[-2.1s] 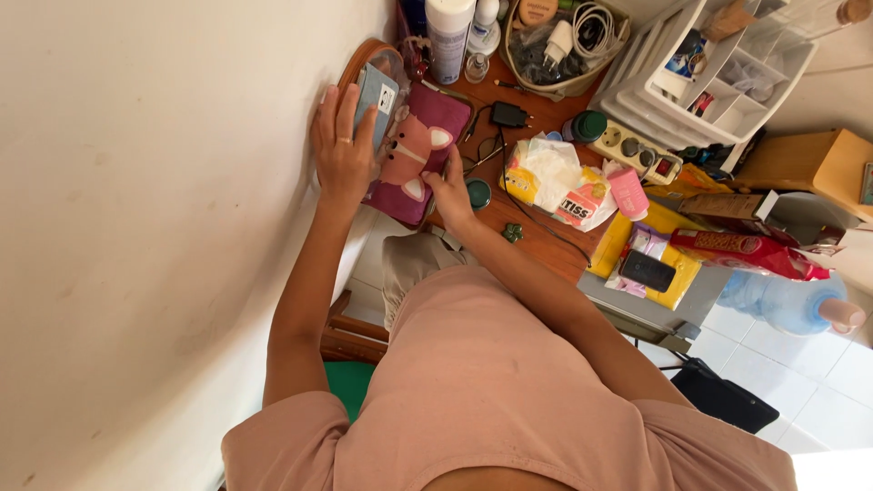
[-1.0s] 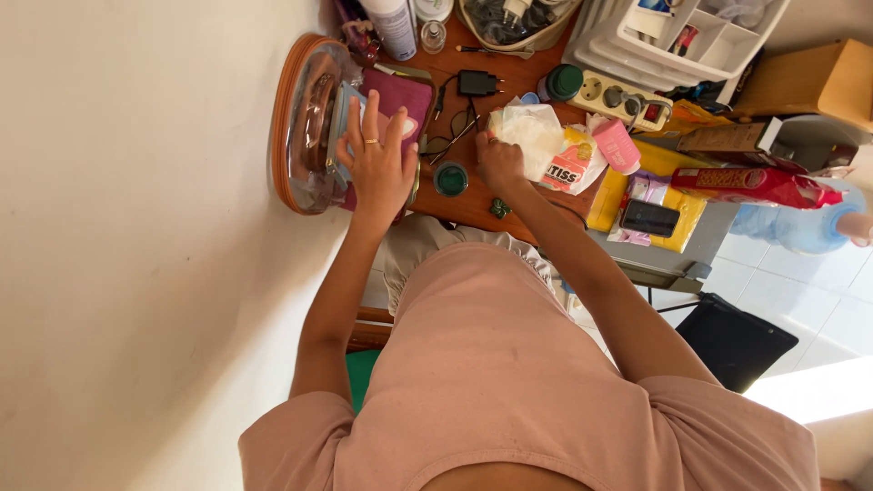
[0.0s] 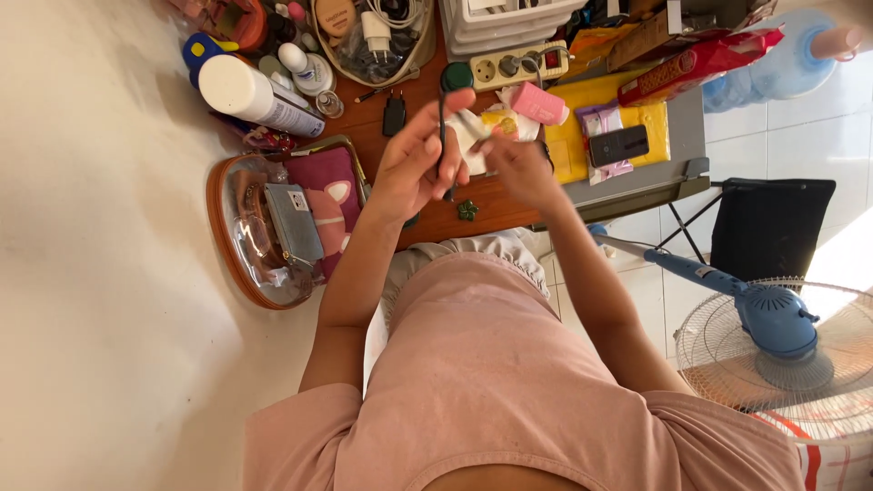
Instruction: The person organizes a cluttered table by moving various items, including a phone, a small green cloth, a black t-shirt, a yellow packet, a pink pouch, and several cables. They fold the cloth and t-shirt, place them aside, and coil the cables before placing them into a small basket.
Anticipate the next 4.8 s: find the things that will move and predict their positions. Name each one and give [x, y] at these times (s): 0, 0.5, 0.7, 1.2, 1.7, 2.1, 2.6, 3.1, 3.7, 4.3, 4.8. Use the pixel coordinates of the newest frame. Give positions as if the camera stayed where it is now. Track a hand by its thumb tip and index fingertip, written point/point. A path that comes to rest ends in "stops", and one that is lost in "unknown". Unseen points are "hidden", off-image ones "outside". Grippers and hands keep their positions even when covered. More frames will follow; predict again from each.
black power cable: [445, 143] [448, 146] [433, 155] [477, 171] [419, 144] [448, 174] [403, 171] [438, 171] [440, 159] [420, 153] [432, 150]
left hand: [437, 140]/[469, 96] [462, 158]/[472, 166] [436, 140]/[448, 117] [467, 169]/[471, 211] [401, 126]/[423, 126] [450, 154]/[467, 177] [382, 123]/[421, 129] [436, 144]/[457, 185] [431, 129]/[434, 162] [440, 145]/[433, 133] [419, 140]/[428, 129]
right hand: [487, 146]/[476, 159] [464, 180]/[490, 186] [470, 189]/[475, 198] [492, 123]/[486, 124] [447, 183]/[458, 184] [457, 209]/[458, 205] [428, 203]/[421, 192] [449, 160]/[451, 143] [455, 168]/[437, 123] [464, 114]/[466, 97] [466, 139]/[452, 111]

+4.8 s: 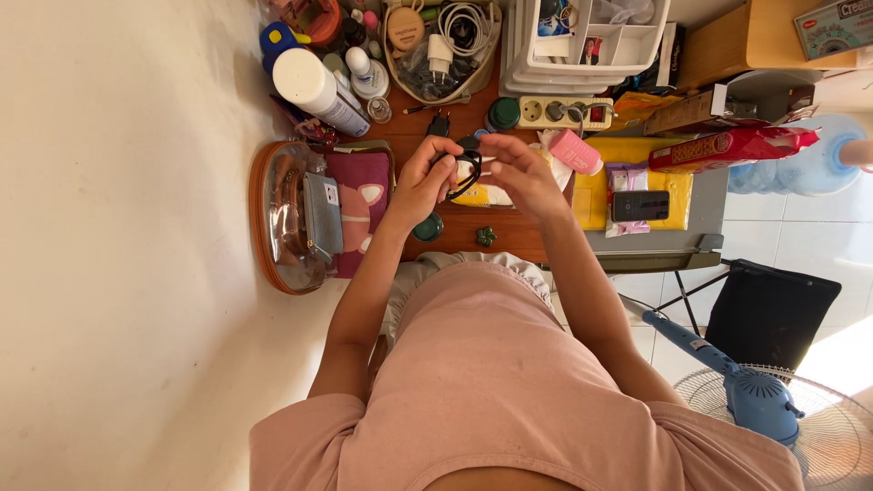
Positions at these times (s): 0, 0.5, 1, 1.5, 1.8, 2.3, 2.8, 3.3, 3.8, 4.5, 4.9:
black power cable: [460, 170] [450, 136] [461, 147] [480, 157] [476, 164] [473, 160] [457, 137] [405, 23] [398, 17] stops
short dark green-lidded jar: [503, 113] [503, 113] [503, 113] [503, 113] [503, 113] [503, 113] [503, 113] [503, 113] [503, 113] [480, 93] [486, 91]
left hand: [449, 158]/[460, 150] [427, 138]/[432, 132] [442, 166]/[447, 165] [477, 185]/[458, 175] [473, 185]/[454, 170] [474, 170]/[457, 169] [450, 135]/[438, 102] [405, 17]/outside [436, 48]/[444, 28] [440, 142]/[432, 121] [428, 129]/[425, 128]
right hand: [493, 166]/[485, 137] [457, 184]/[452, 172] [493, 152]/[509, 99] [475, 150]/[497, 131] [492, 175]/[486, 152] [489, 173]/[485, 142] [483, 141]/[487, 116] [494, 141]/[490, 136] [504, 117]/[515, 87] [489, 100]/[472, 78] [488, 119]/[486, 77]

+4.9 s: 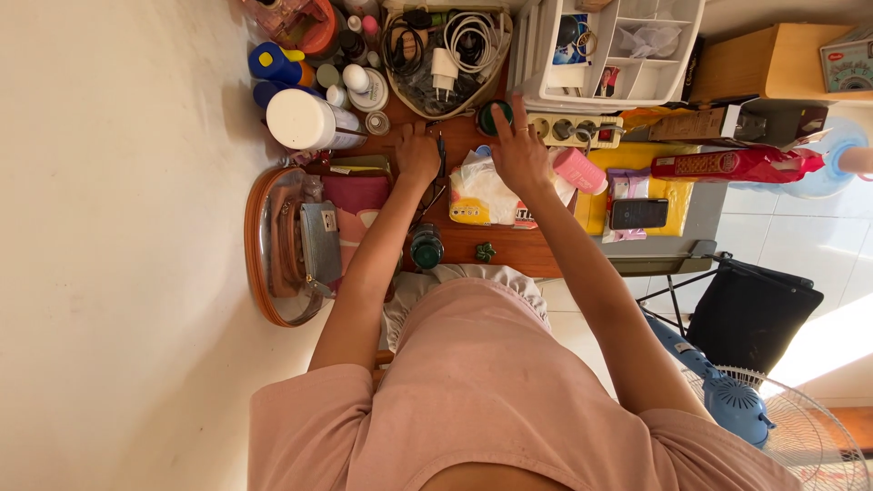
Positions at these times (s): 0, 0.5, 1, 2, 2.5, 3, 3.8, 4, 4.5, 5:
black charger adapter: [441, 154] [441, 154] [442, 147] [437, 34] stops
black-framed eyeglasses: [431, 199] [431, 199] [431, 199] [431, 199] [433, 178] [435, 164] [432, 148] stops
small blue bottle cap: [483, 151] [483, 151] [483, 151] [483, 151] [483, 151] [483, 151] [509, 159] [517, 185] [600, 257] hidden
left hand: [430, 147]/[427, 144] [411, 105]/[412, 88] [444, 163]/[433, 133] [442, 117]/[433, 94] [420, 178]/[419, 171] [427, 149]/[428, 144] [455, 175]/[454, 152] [492, 202]/[495, 171] [531, 239]/[538, 214] [533, 236]/[546, 197]
right hand: [494, 148]/[495, 106] [515, 175]/[524, 143] [489, 211]/[499, 162] [486, 214]/[502, 167] [486, 214]/[498, 169] [471, 179]/[488, 159] [505, 170]/[515, 147] [530, 188]/[521, 162] [614, 250]/[602, 245] [609, 299]/[626, 291]

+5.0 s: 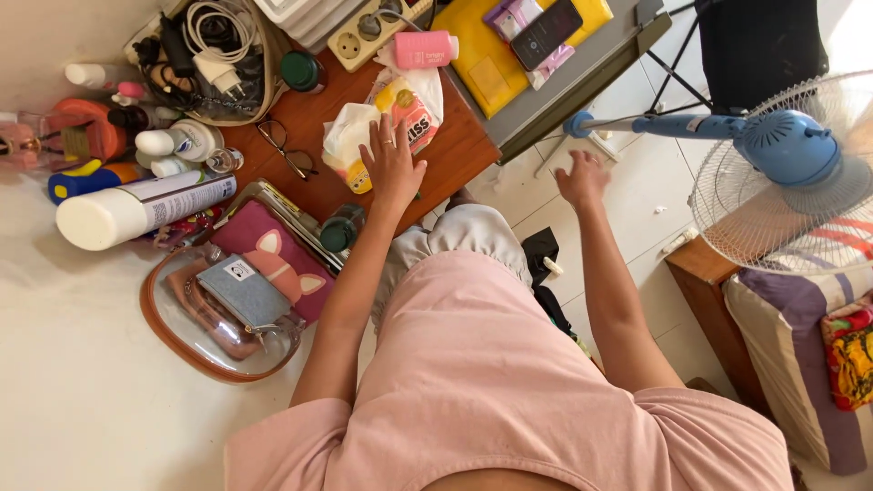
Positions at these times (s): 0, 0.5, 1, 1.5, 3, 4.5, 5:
black-framed eyeglasses: [286, 149] [286, 149] [286, 149] [286, 149] [280, 136] [382, 91] [486, 87]
pink bottle: [424, 50] [427, 67] [369, 101] [246, 122] [222, 122] stops
clear bottle with green lid: [341, 229] [341, 229] [341, 229] [341, 229] [267, 203] [327, 117] [331, 98]
left hand: [422, 165]/[403, 122] [411, 188]/[399, 161] [365, 190]/[346, 171] [309, 197]/[289, 181] [285, 215]/[247, 195] [340, 109]/[316, 70] [438, 91]/[423, 65]
right hand: [558, 169]/[571, 150] [437, 74]/[449, 44] [384, 105]/[368, 77] [244, 128]/[237, 88] [318, 171]/[310, 157] [413, 108]/[409, 90] [490, 113]/[489, 90]

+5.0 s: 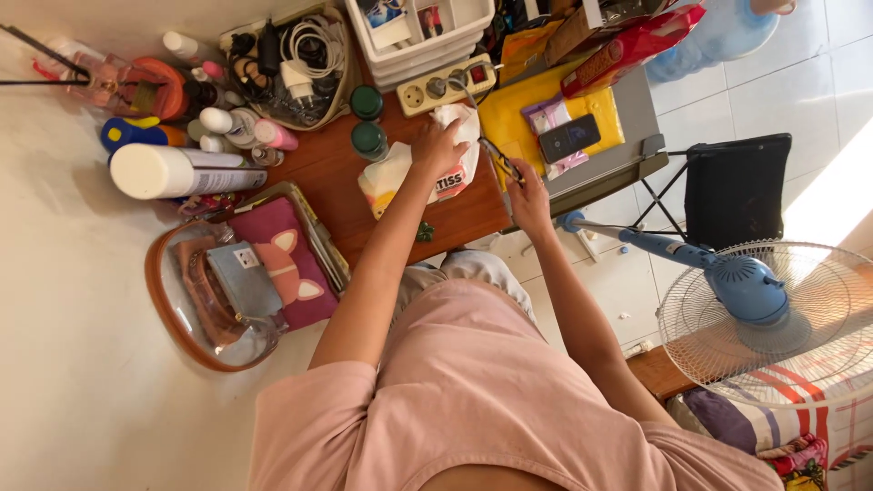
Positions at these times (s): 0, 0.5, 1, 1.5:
black-framed eyeglasses: [502, 161] [562, 131] [556, 102] [547, 63]
white and yellow tissue pack: [415, 173] [424, 154] [431, 145] [403, 87]
left hand: [468, 145]/[460, 119] [483, 146]/[464, 108] [483, 163]/[474, 124] [466, 137]/[473, 98]
right hand: [508, 179]/[512, 158] [554, 157]/[555, 143] [550, 126]/[549, 122] [510, 147]/[518, 159]

